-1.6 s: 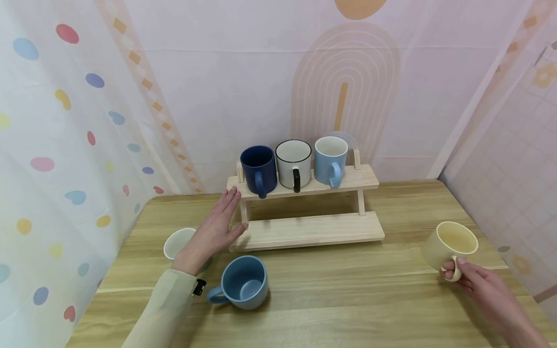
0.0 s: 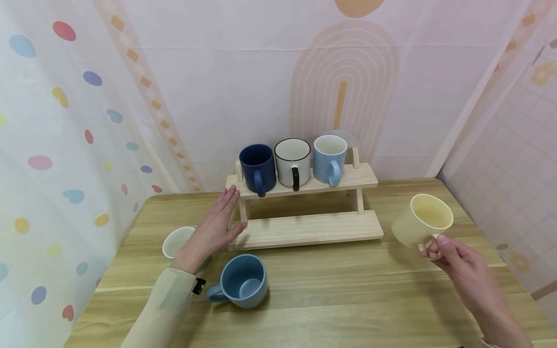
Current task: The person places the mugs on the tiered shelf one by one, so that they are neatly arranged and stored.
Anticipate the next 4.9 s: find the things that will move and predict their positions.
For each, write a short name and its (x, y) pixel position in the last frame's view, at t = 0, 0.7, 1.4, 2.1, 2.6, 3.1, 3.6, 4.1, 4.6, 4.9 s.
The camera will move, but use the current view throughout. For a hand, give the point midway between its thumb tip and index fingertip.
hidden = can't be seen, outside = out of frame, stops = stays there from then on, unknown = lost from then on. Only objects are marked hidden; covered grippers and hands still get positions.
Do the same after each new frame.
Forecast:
pale yellow mug: (423, 221) (385, 213) (347, 213) stops
right hand: (418, 246) (383, 238) (345, 238) (338, 231) (337, 226) stops

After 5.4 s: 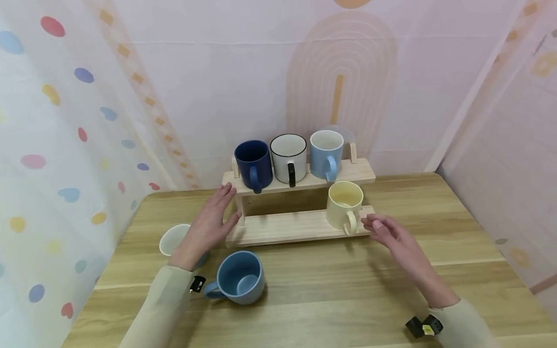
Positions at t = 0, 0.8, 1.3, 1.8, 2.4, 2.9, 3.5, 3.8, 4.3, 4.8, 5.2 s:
wide teal blue mug: (240, 277) (240, 277) (240, 277) (240, 277) (242, 277) (256, 275) (286, 247) (302, 230) (311, 212) (309, 208) (309, 206)
left hand: (225, 201) (201, 224) (199, 254) (201, 279) (205, 291) (216, 287) (260, 273) (283, 258) (302, 239) (307, 230) (308, 225)
right hand: (356, 219) (358, 185) stops

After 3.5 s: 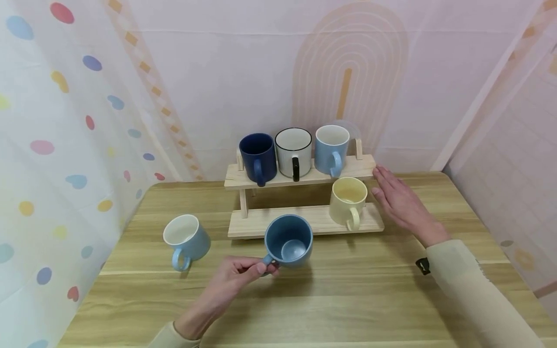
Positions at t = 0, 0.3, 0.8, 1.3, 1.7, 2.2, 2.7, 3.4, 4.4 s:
wide teal blue mug: (288, 242) (305, 225) (314, 208) (312, 204) stops
left hand: (261, 266) (284, 252) (304, 234) (309, 226) (310, 220) (310, 218) (309, 219) (273, 234) (168, 237)

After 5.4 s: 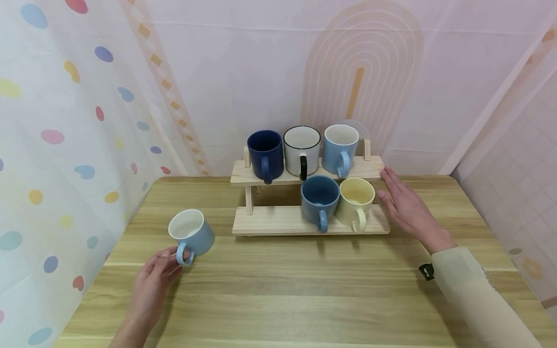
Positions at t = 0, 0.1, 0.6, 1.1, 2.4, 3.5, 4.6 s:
light blue mug with white interior: (191, 234) (191, 234) (191, 234) (190, 234) (232, 220) (268, 216) hidden
left hand: (164, 249) (167, 249) (179, 247) (177, 248) (217, 244) (255, 235) unknown

